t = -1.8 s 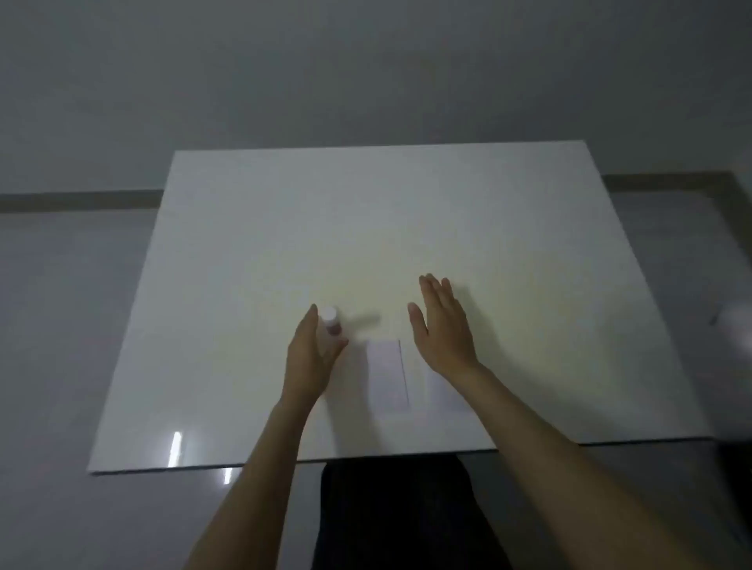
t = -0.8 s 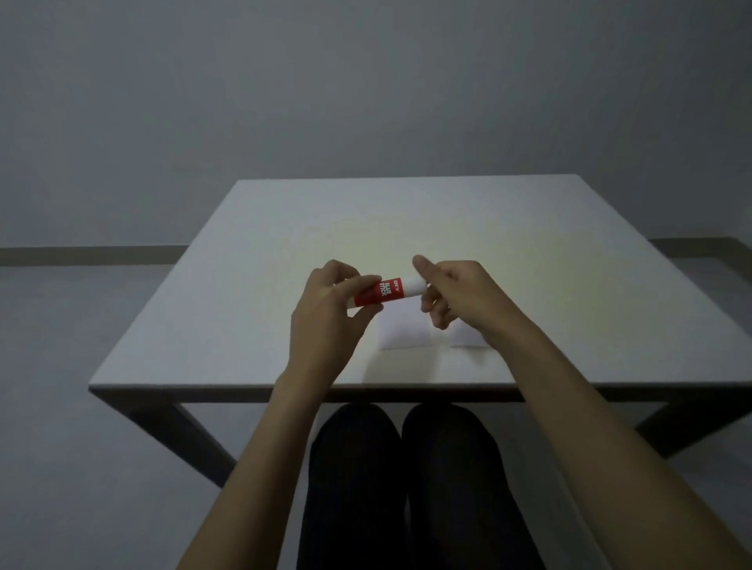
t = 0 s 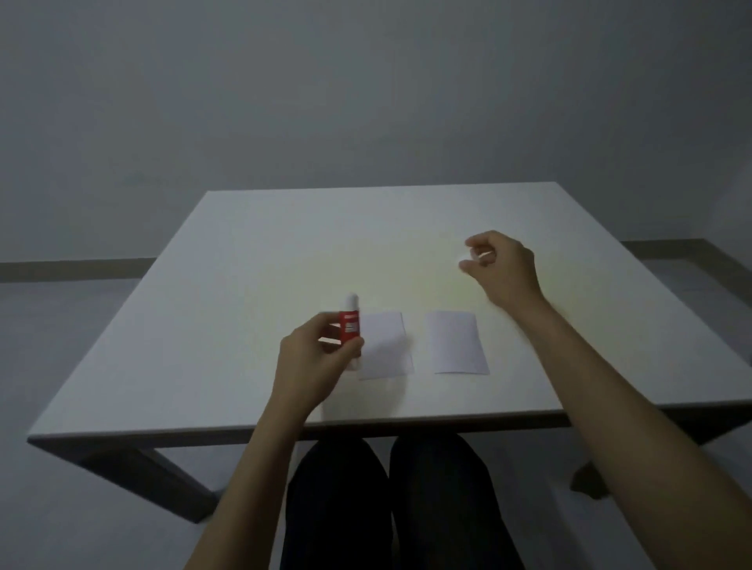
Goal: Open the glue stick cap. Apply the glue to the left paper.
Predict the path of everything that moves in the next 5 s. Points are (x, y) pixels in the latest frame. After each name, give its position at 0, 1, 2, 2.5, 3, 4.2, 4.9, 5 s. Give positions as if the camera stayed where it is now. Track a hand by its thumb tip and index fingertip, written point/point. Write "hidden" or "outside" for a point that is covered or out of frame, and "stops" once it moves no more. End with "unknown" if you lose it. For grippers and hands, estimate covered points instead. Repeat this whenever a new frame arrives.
red and white glue stick: (350, 329) (366, 294) (385, 296) (431, 268) (386, 308) (414, 319) (387, 330) (396, 313)
small white glue cap: (475, 253) (490, 296) stops
left hand: (362, 339)/(354, 320) (364, 284)/(363, 276) (382, 288)/(382, 275) (367, 328)/(354, 286) (365, 354)/(345, 294) (365, 357)/(352, 303) stops
right hand: (462, 264)/(466, 246) (395, 292)/(372, 303) (414, 284)/(415, 330) (437, 264)/(439, 268) (381, 307)/(380, 300) (409, 317)/(405, 313) (384, 327)/(380, 325) (393, 311)/(390, 310)

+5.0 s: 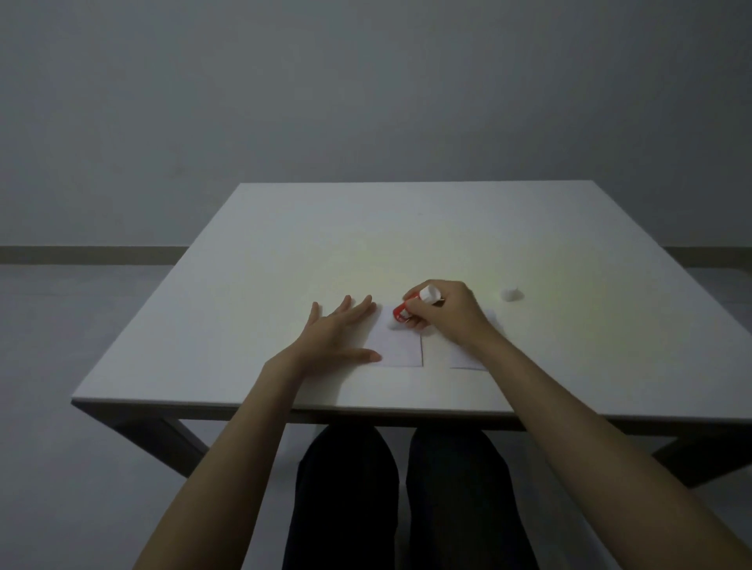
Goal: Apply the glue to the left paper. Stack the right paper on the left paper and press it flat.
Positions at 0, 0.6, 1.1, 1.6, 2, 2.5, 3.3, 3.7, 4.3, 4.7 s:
red and white glue stick: (412, 306) (419, 301) (348, 262) (351, 269) stops
small white paper sheet: (397, 336) (397, 336) (395, 329) (379, 363) (439, 282) (456, 280) (474, 329) (477, 329) (476, 333) (473, 336)
left hand: (380, 348)/(371, 294) (385, 324)/(386, 290) (355, 253)/(351, 254) (353, 272)/(350, 263) (332, 269)/(313, 256) (430, 290)/(435, 286) (456, 329)/(430, 314) (457, 328)/(431, 313) (455, 330)/(430, 315) (456, 337)/(443, 295)
right hand: (410, 303)/(407, 302) (424, 299)/(414, 304) (358, 375)/(376, 336) (374, 398)/(381, 411) (484, 275)/(485, 278) (490, 297)/(488, 300) (497, 343)/(503, 352) (500, 346)/(507, 356) (501, 350)/(509, 363) (498, 349)/(499, 312)

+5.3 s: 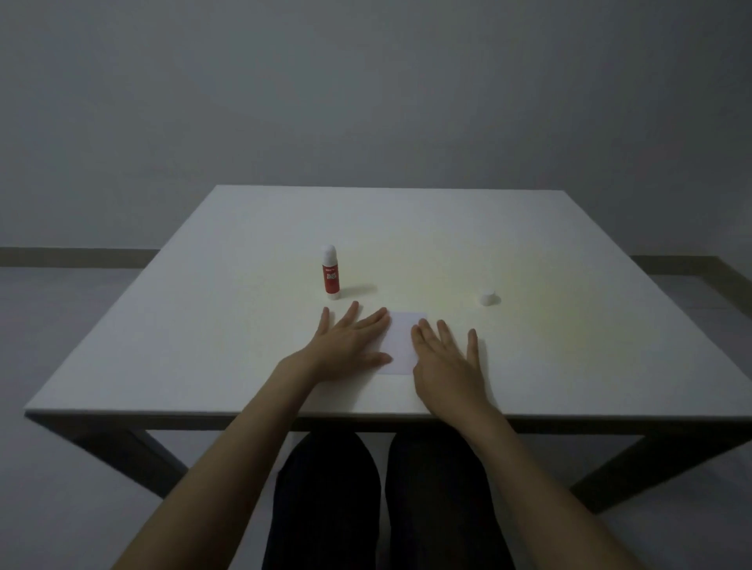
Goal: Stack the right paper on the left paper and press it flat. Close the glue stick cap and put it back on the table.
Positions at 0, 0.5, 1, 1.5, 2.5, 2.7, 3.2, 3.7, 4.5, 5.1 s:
red and white glue stick: (331, 273) (331, 273) (331, 273) (331, 273) (341, 271) (380, 285) (381, 280) (388, 274) (376, 294) (383, 320)
small white glue cap: (488, 299) (488, 299) (488, 299) (488, 299) (488, 299) (488, 299) (488, 299) (488, 299) (447, 301) (406, 304)
left hand: (389, 351)/(388, 309) (388, 362)/(385, 306) (389, 363)/(385, 307) (389, 363)/(385, 306) (349, 270)/(354, 275) (389, 280)/(396, 276) (391, 274)/(393, 272) (399, 267)/(402, 267) (393, 294)/(387, 281) (409, 324)/(394, 309)
right hand: (422, 356)/(415, 317) (400, 334)/(402, 304) (386, 346)/(394, 307) (383, 373)/(382, 329) (432, 318)/(442, 340) (420, 289)/(388, 319) (406, 282)/(404, 297) (404, 284)/(409, 289) (480, 305)/(478, 279) (399, 305)/(403, 297)

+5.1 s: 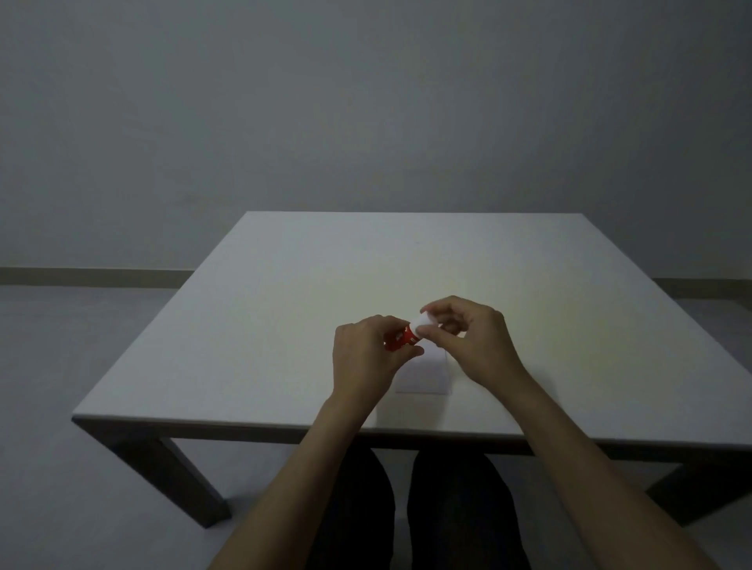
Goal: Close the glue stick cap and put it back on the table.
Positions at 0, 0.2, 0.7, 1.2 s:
red and white glue stick: (401, 338) (407, 340) (377, 300) (371, 301)
small white glue cap: (423, 323) (428, 332) (380, 281) (370, 284)
left hand: (426, 342)/(412, 328) (429, 347)/(408, 331) (400, 298)/(370, 295) (388, 301)/(366, 299)
right hand: (416, 324)/(420, 317) (424, 313)/(436, 330) (428, 315)/(426, 347) (424, 373)/(420, 375)

